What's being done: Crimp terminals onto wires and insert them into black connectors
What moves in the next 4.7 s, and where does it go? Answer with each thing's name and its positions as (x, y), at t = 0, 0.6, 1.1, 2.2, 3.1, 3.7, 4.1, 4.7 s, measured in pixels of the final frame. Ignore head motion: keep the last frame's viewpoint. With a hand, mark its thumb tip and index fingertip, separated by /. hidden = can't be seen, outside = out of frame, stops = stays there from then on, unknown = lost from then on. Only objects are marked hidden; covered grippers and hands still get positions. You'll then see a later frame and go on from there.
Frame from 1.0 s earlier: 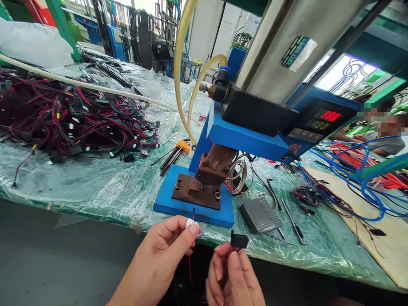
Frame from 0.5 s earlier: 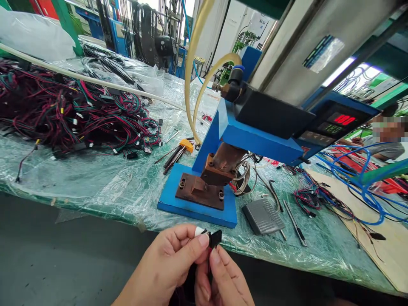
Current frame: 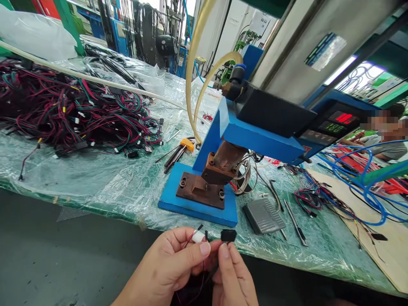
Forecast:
wire harness with black connector: (214, 244) (215, 238) (218, 236) (217, 213) (207, 202) (208, 205) (206, 212) (206, 225)
left hand: (215, 244)/(204, 254) (210, 242)/(200, 255) (217, 247)/(208, 262) (206, 202)/(197, 220) (211, 197)/(209, 202) (209, 199)/(204, 210) (207, 196)/(199, 212) (209, 196)/(198, 212)

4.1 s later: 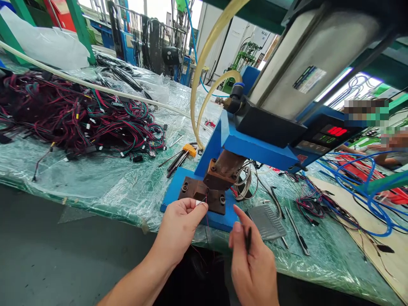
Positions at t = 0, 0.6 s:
wire harness with black connector: (207, 217) (208, 230)
right hand: (237, 229)/(234, 208) (268, 230)/(268, 220)

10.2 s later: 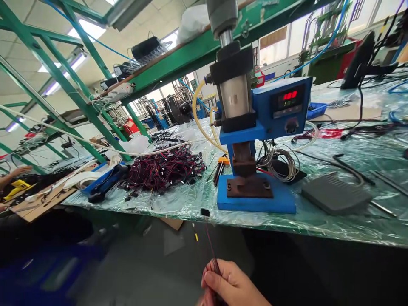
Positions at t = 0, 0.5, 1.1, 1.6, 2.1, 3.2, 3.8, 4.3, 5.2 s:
wire harness with black connector: (210, 247) (221, 259) (238, 278) (243, 287) (238, 281) (244, 283) stops

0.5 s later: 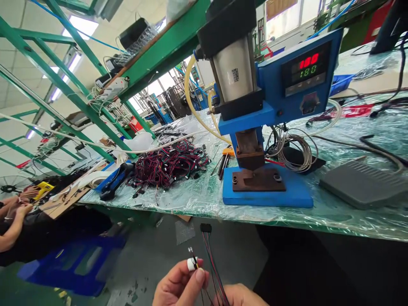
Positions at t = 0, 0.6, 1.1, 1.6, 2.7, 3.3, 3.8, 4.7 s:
wire harness with black connector: (229, 257) (248, 278) (254, 288) (248, 281) (255, 284) (252, 282) (254, 283) (255, 282)

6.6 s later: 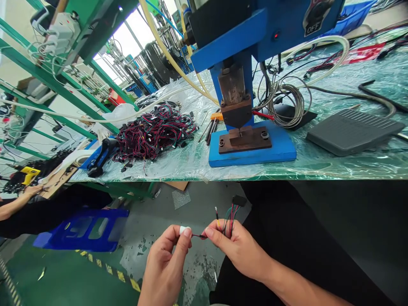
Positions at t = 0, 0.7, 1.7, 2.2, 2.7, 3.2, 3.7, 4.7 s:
left hand: (190, 230)/(188, 248) (189, 233)/(191, 236) (196, 233)/(194, 247) (200, 234)/(199, 250) (200, 233)/(199, 250) (198, 239)/(201, 241) (194, 241)/(202, 240) (196, 246)/(202, 240)
right hand: (205, 228)/(204, 242) (204, 233)/(207, 243) (202, 239)/(201, 245) (204, 237)/(208, 246) stops

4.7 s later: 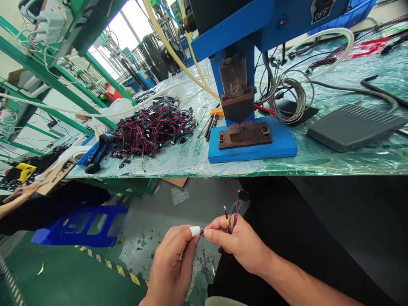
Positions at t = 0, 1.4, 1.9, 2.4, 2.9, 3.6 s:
wire harness with black connector: (231, 220) (228, 226) (228, 222) (220, 227) (221, 225) (226, 221)
left hand: (195, 241)/(201, 235) (197, 224)/(196, 221) (193, 220)/(199, 219) (206, 222)/(209, 216) (200, 221)/(202, 227) (190, 221)/(197, 222)
right hand: (204, 232)/(204, 240) (203, 229)/(214, 246) (205, 224)/(203, 236) (197, 233)/(212, 247) (199, 234)/(211, 237) (204, 224)/(208, 230)

